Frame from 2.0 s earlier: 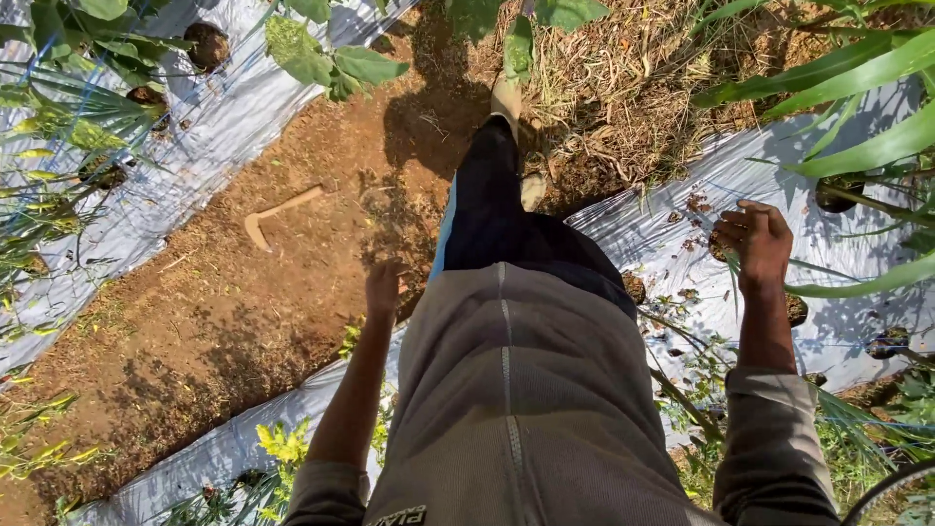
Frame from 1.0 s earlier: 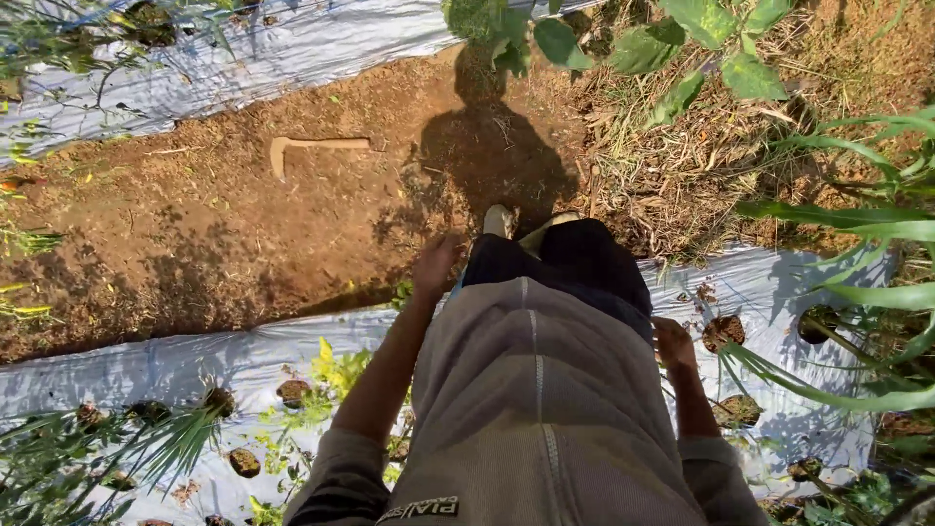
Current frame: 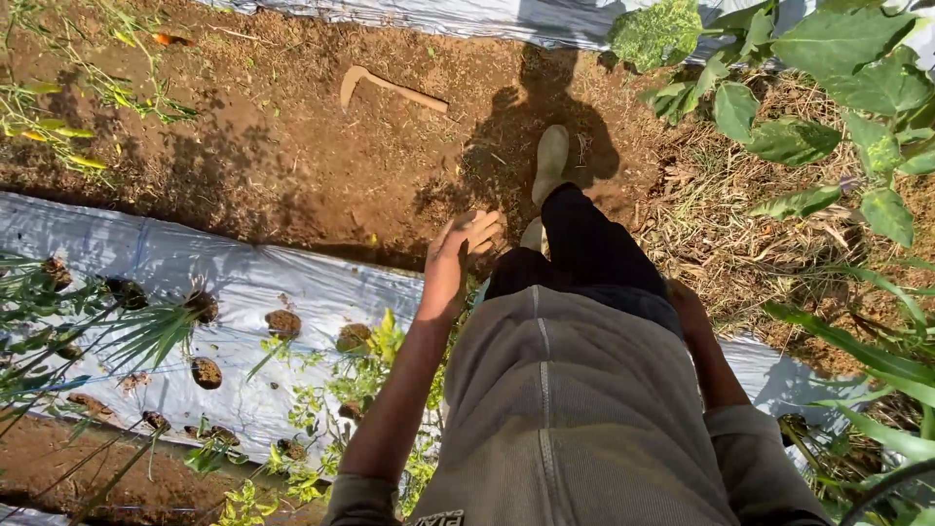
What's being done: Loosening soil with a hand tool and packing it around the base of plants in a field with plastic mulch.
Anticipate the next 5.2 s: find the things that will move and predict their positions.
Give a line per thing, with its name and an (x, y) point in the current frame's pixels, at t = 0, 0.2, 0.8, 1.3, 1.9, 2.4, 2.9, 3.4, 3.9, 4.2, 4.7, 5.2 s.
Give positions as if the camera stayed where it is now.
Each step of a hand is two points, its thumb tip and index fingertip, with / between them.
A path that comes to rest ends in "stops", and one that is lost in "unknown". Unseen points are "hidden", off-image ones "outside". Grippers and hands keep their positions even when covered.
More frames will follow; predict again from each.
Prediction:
sickle with wooden handle: (386, 85) (386, 85) (386, 85) (386, 85) (386, 85) (386, 85) (383, 75) (432, 95) (526, 111) (544, 129) (560, 140) (577, 108)
left hand: (470, 226)/(484, 210) (431, 164)/(446, 150) (413, 85)/(414, 83) (350, 73)/(355, 79) (375, 109)/(378, 96) (426, 93)/(429, 81) (419, 102)/(421, 86) (460, 126)/(476, 123) (514, 151)/(525, 162) (517, 161)/(521, 164) (518, 135)/(526, 140) (546, 84)/(562, 80)
right hand: (656, 287)/(654, 286) (645, 264)/(640, 261) (563, 155)/(562, 158) (456, 150)/(457, 157) (388, 191)/(390, 187) (472, 126)/(472, 122) (483, 100)/(475, 95) (501, 113)/(504, 106) (542, 129)/(536, 125) (538, 138)/(541, 137) (550, 148)/(557, 156) (570, 116)/(577, 121)

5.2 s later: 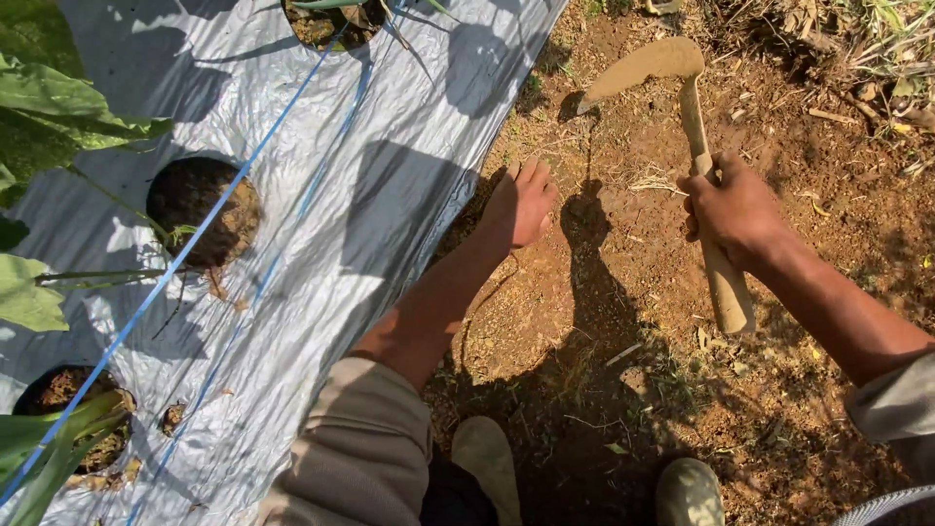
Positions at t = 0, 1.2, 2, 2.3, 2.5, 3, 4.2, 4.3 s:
sickle with wooden handle: (701, 156) (599, 222) (597, 229) (637, 183) (593, 200) (647, 187) (581, 240) (587, 239)
left hand: (545, 223)/(549, 192) (518, 200)/(520, 149) (515, 228)/(520, 185) (515, 236)/(520, 197) (498, 237)/(506, 188) (508, 231)/(514, 178) stops
right hand: (690, 182)/(696, 171) (591, 247)/(602, 239) (595, 247)/(598, 246) (618, 215)/(624, 210) (590, 221)/(589, 224) (641, 211)/(646, 211) (581, 263)/(575, 259) (593, 260)/(591, 254)

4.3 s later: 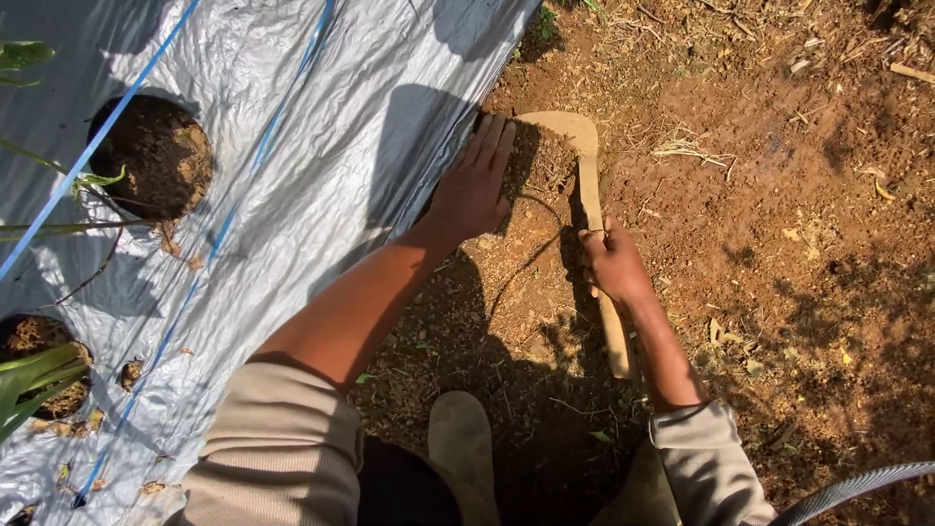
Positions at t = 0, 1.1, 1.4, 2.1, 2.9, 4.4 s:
sickle with wooden handle: (593, 212) (637, 199) (661, 134) (655, 184) (641, 194) (636, 180)
right hand: (599, 236)/(598, 229) (628, 239)/(630, 224) (643, 169)/(646, 155) (658, 211)/(652, 207) (650, 216)/(640, 210) (622, 213)/(620, 209)

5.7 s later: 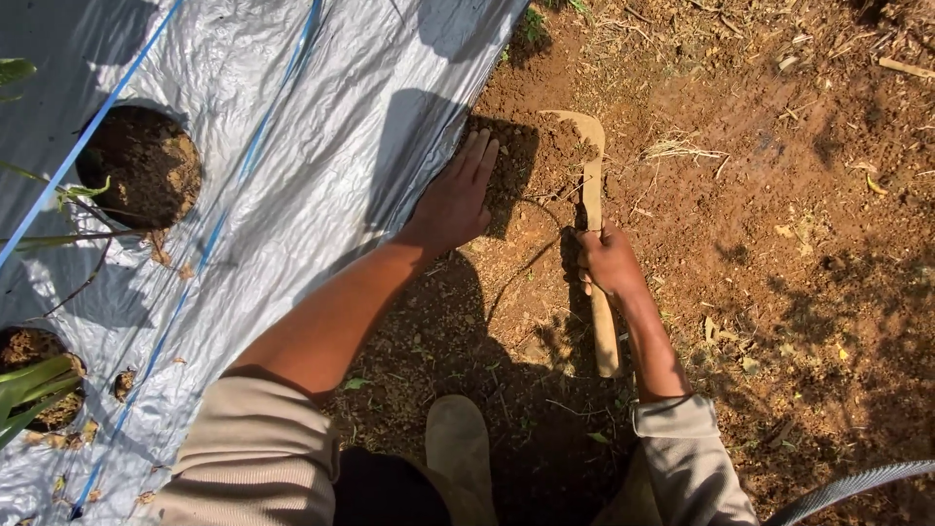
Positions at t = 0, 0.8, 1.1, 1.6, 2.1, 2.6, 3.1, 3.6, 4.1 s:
sickle with wooden handle: (593, 212) (621, 184) (667, 176) (601, 203) (584, 196) (671, 155) stops
left hand: (475, 204)/(496, 143) (496, 201)/(499, 142) (498, 199)/(496, 141) (499, 199)/(495, 136) (497, 199)/(492, 134) (516, 172)/(499, 114) (536, 143)/(516, 96) (518, 150)/(526, 131) (510, 151)/(518, 136)
right hand: (593, 236)/(587, 235) (613, 209)/(608, 203) (663, 205)/(655, 203) (606, 220)/(598, 223) (578, 214)/(571, 212) (661, 194)/(651, 183) (579, 125)/(587, 100) (553, 143)/(538, 121) (548, 156)/(550, 147)

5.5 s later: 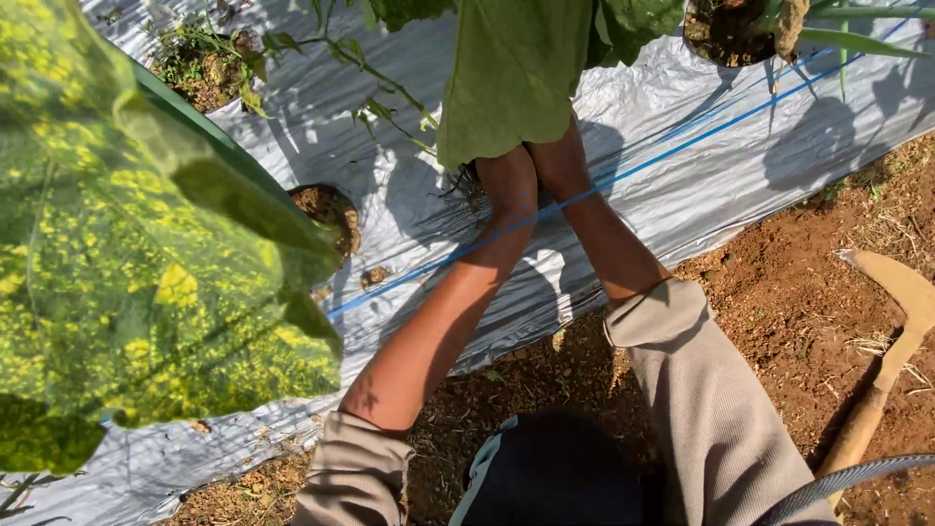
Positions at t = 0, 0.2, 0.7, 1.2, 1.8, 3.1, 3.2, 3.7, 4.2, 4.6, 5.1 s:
left hand: (511, 128)/(508, 105) (533, 139)/(527, 104) (532, 233)/(556, 194) (518, 191)/(506, 141) (517, 211)/(502, 159) (482, 157)/(446, 112) (484, 157)/(445, 112) (491, 157)/(446, 104) (491, 155)/(443, 98) (490, 156)/(439, 101) (487, 154)/(434, 91)
right hand: (550, 85)/(551, 108) (573, 91)/(560, 83) (588, 188)/(580, 156) (491, 193)/(499, 147) (501, 174)/(516, 129) (507, 207)/(505, 169) (508, 199)/(508, 157) (520, 198)/(521, 154) (522, 197)/(528, 170) (520, 170)/(524, 135) (504, 154)/(498, 123)

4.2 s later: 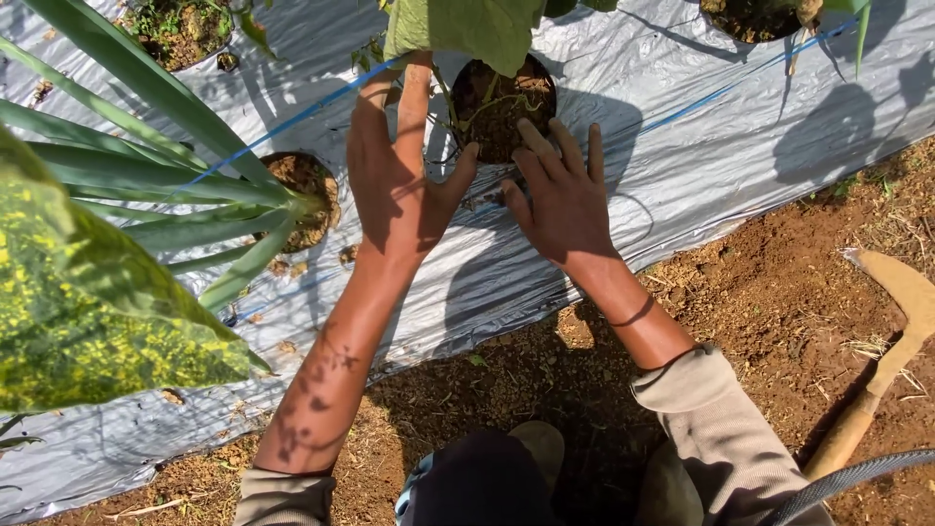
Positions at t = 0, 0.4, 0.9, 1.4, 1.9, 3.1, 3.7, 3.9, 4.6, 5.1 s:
sickle with wooden handle: (887, 371) (887, 371) (887, 371) (887, 371) (887, 371) (884, 387) outside (902, 348) outside (902, 351)
left hand: (470, 135)/(414, 68) (470, 137)/(411, 72) (467, 134)/(404, 60) (475, 127)/(414, 50) (478, 162)/(452, 125) (824, 327)/(839, 318) (748, 314)/(759, 288) (759, 307)/(773, 272) (743, 301)/(756, 261) (739, 300)/(750, 261)
right hand: (504, 183)/(513, 154) (504, 153)/(510, 115) (489, 135)/(485, 101) (493, 139)/(492, 98) (664, 163)/(662, 92) (848, 405)/(888, 415) outside (890, 358)/(888, 357) (922, 367)/(928, 367) (886, 363)/(889, 363)

